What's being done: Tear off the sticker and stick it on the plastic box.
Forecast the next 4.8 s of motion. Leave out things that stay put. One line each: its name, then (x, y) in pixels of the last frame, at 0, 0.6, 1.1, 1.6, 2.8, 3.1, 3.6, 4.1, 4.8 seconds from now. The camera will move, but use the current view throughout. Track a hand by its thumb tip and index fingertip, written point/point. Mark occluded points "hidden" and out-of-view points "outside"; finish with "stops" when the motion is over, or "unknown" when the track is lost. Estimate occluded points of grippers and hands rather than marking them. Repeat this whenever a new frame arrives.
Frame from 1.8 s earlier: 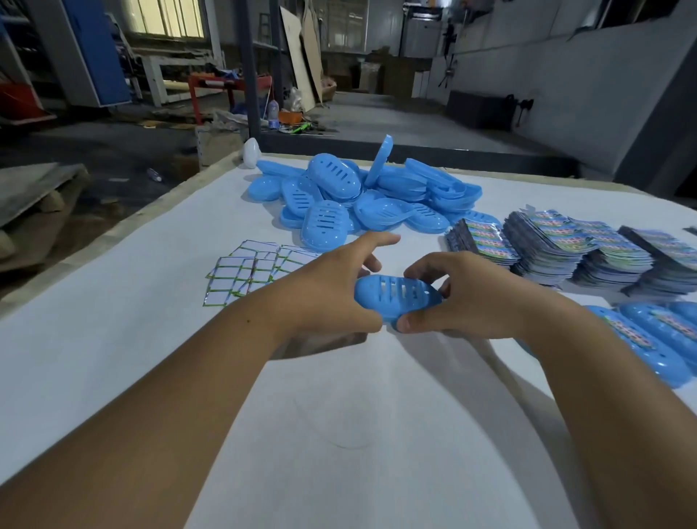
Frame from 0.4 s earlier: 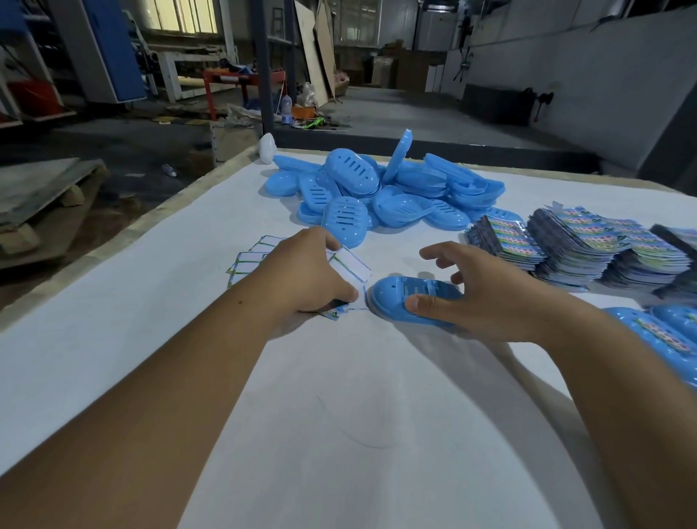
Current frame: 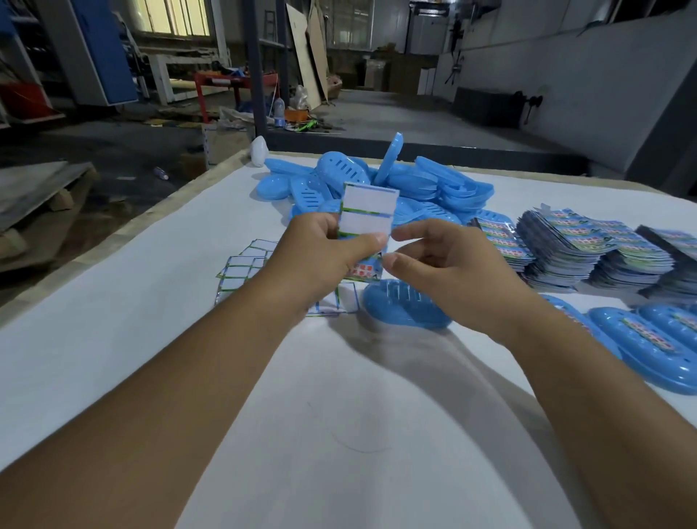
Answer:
mostly used white sticker sheet: (365, 231) (396, 236) (404, 237) (395, 240) (394, 243) (397, 244) (360, 243) (314, 278) (299, 262)
small colorful sticker: (363, 247) (394, 247) (400, 249) (393, 253) (391, 256) (408, 254) (410, 248) (415, 253) (398, 257)
small colorful sticker: (363, 269) (396, 271) (403, 273) (390, 276) (387, 277) (391, 278) (357, 270) (312, 299) hidden
left hand: (383, 240)/(382, 231) (372, 233)/(382, 240) (380, 242)/(386, 255) (385, 244)/(393, 252) (386, 247)/(388, 259) (367, 244)/(368, 264) (333, 234)/(321, 255) (297, 261)/(277, 259) (403, 249)/(403, 255)
right hand: (382, 256)/(390, 242) (415, 241)/(426, 229) (412, 241)/(424, 245) (388, 242)/(389, 261) (401, 253)/(403, 273) (407, 250)/(407, 268) (430, 243)/(425, 260) (425, 246)/(420, 260) (400, 253)/(405, 267)

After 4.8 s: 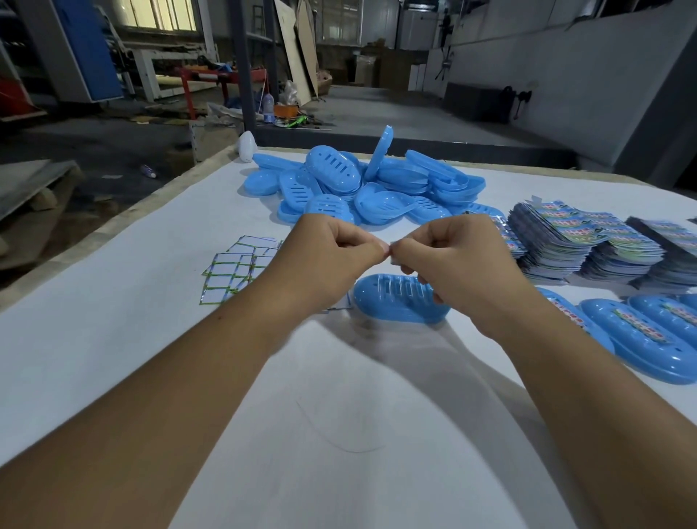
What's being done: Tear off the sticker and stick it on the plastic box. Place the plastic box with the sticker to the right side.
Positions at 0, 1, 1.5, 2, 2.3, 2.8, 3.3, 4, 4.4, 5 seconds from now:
blue plastic soap box: (400, 298) (400, 298) (400, 298) (400, 298) (400, 298) (400, 298) (401, 298) (494, 334) (531, 332) (575, 328)
small colorful sticker: (389, 251) (398, 259) (401, 282) (402, 284) (403, 285) (401, 285) (405, 286) hidden hidden hidden
left hand: (394, 242)/(393, 249) (386, 251)/(378, 264) (392, 272)/(384, 279) (395, 274)/(379, 284) (397, 274)/(377, 284) (398, 269)/(363, 268) (367, 213)/(349, 251) (374, 236)/(353, 264) (375, 239)/(354, 265) (369, 241)/(350, 268)
right hand: (390, 247)/(396, 261) (404, 244)/(420, 266) (411, 275)/(436, 290) (407, 279)/(428, 293) (407, 277)/(433, 296) (402, 275)/(443, 286) (378, 317)/(379, 252) (438, 317)/(494, 316) (472, 316)/(484, 291) (466, 287)/(471, 269)

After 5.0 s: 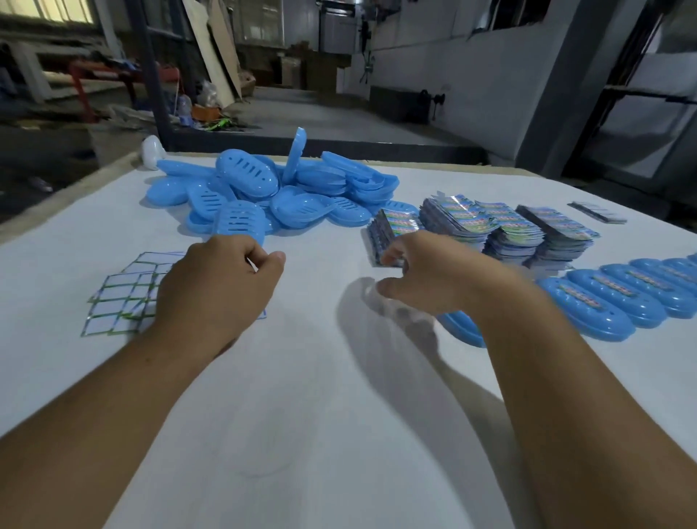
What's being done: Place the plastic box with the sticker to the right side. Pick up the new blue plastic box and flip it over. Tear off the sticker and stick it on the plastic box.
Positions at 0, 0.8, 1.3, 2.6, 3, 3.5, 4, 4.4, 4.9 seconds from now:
blue plastic soap box: (240, 222) (247, 230) (269, 211) (313, 304) stops
mostly used white sticker sheet: (193, 274) (193, 274) (193, 274) (193, 274) (211, 294) (202, 255) (281, 219) (292, 215) (289, 222)
small colorful sticker: hidden hidden hidden (202, 320) (203, 318) (202, 288) (288, 255) (297, 250) (299, 255)
left hand: (279, 248)/(262, 277) (267, 256)/(241, 233) (279, 234)/(258, 214) (224, 246)/(218, 256) (227, 297)/(191, 266) (195, 238)/(186, 240) (261, 228)/(262, 244) (263, 249)/(266, 263) (276, 249)/(279, 264)
right hand: (381, 283)/(386, 265) (297, 308)/(307, 302) (311, 275)/(316, 241) (310, 257)/(323, 244) (303, 263)/(313, 252) (298, 262)/(309, 251) (307, 253)/(316, 225) (314, 247)/(325, 220) (308, 252)/(332, 243)

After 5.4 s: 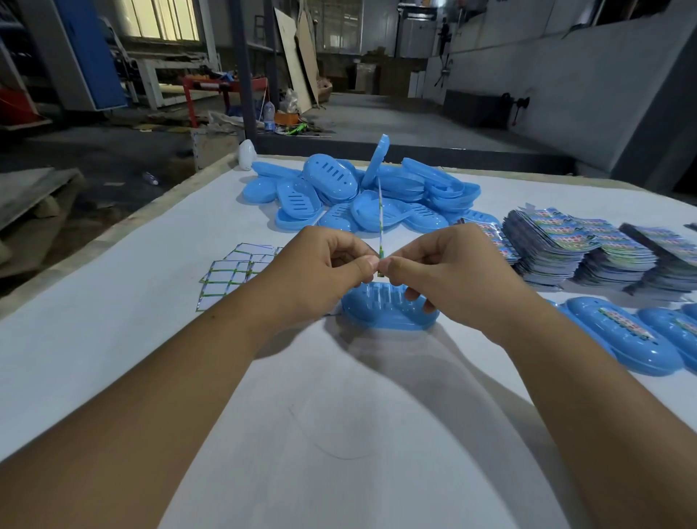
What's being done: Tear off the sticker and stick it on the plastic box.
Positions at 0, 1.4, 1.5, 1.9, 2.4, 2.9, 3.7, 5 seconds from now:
mostly used white sticker sheet: (381, 227) (318, 266) (304, 267) (280, 268) stops
small colorful sticker: (381, 263) (412, 249) (412, 249) (404, 254) (395, 267) (392, 263) (389, 271) (391, 293)
left hand: (373, 259)/(380, 269) (302, 250)/(277, 266) (288, 249)/(259, 263) (316, 248)/(299, 259) (396, 255)/(401, 271) (383, 245)/(377, 259) (382, 251)/(367, 276) (375, 281)/(356, 299)
right hand: (376, 259)/(386, 277) (428, 245)/(422, 255) (425, 245)/(420, 255) (415, 247)/(419, 265) (397, 256)/(406, 270) (397, 244)/(404, 267) (401, 265)/(421, 282) (400, 289)/(420, 297)

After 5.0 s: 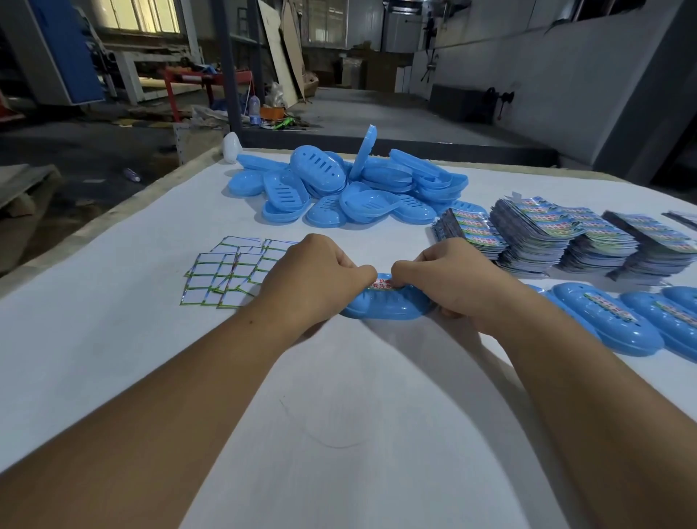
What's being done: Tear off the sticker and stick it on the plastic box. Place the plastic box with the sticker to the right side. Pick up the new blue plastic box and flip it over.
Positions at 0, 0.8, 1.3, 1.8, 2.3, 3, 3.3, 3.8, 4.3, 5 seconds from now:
blue plastic soap box: (384, 298) (384, 298) (369, 294) (470, 317) (502, 317) hidden hidden hidden hidden hidden
blue plastic soap box: (369, 203) (369, 203) (369, 203) (369, 203) (369, 203) (369, 203) (369, 203) (372, 200) (388, 220) (383, 280)
left hand: (365, 271)/(345, 289) (376, 266)/(347, 275) (363, 230)/(335, 269) (362, 244)/(340, 277) (375, 245)/(364, 258) (359, 247)/(342, 251) (347, 236)/(337, 223) (370, 209)/(363, 206) (344, 186)/(354, 209) (368, 273)/(374, 254)
right hand: (390, 278)/(410, 286) (380, 277)/(421, 296) (349, 324)/(358, 258) (426, 299)/(480, 292) (451, 302)/(504, 299) (405, 282)/(420, 256) (388, 285)/(398, 269) (383, 287)/(393, 265) (384, 258)/(403, 192) (378, 286)/(389, 256)

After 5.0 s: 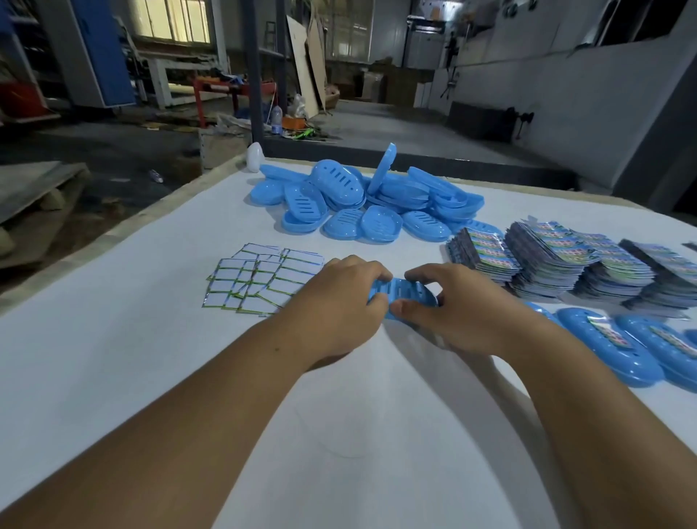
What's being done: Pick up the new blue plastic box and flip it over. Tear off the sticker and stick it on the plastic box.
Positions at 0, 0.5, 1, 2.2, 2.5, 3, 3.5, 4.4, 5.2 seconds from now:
full sheet of colorful stickers: (492, 250) (492, 250) (489, 244) (409, 276) (410, 277) (404, 280) (407, 289) (414, 296) (414, 296)
left hand: (383, 288)/(389, 270) (389, 291)/(394, 271) (401, 277)/(401, 279) (372, 238)/(377, 261) (374, 237)/(376, 263) (384, 237)/(389, 256) (393, 243)/(397, 258) (395, 251)/(404, 263) (397, 250)/(401, 264)
right hand: (392, 301)/(404, 273) (487, 276)/(494, 269) (518, 260)/(518, 270) (420, 237)/(438, 238) (415, 239)/(428, 241) (407, 249)/(419, 258) (403, 251)/(403, 265) (404, 257)/(408, 274) (408, 258)/(405, 274)

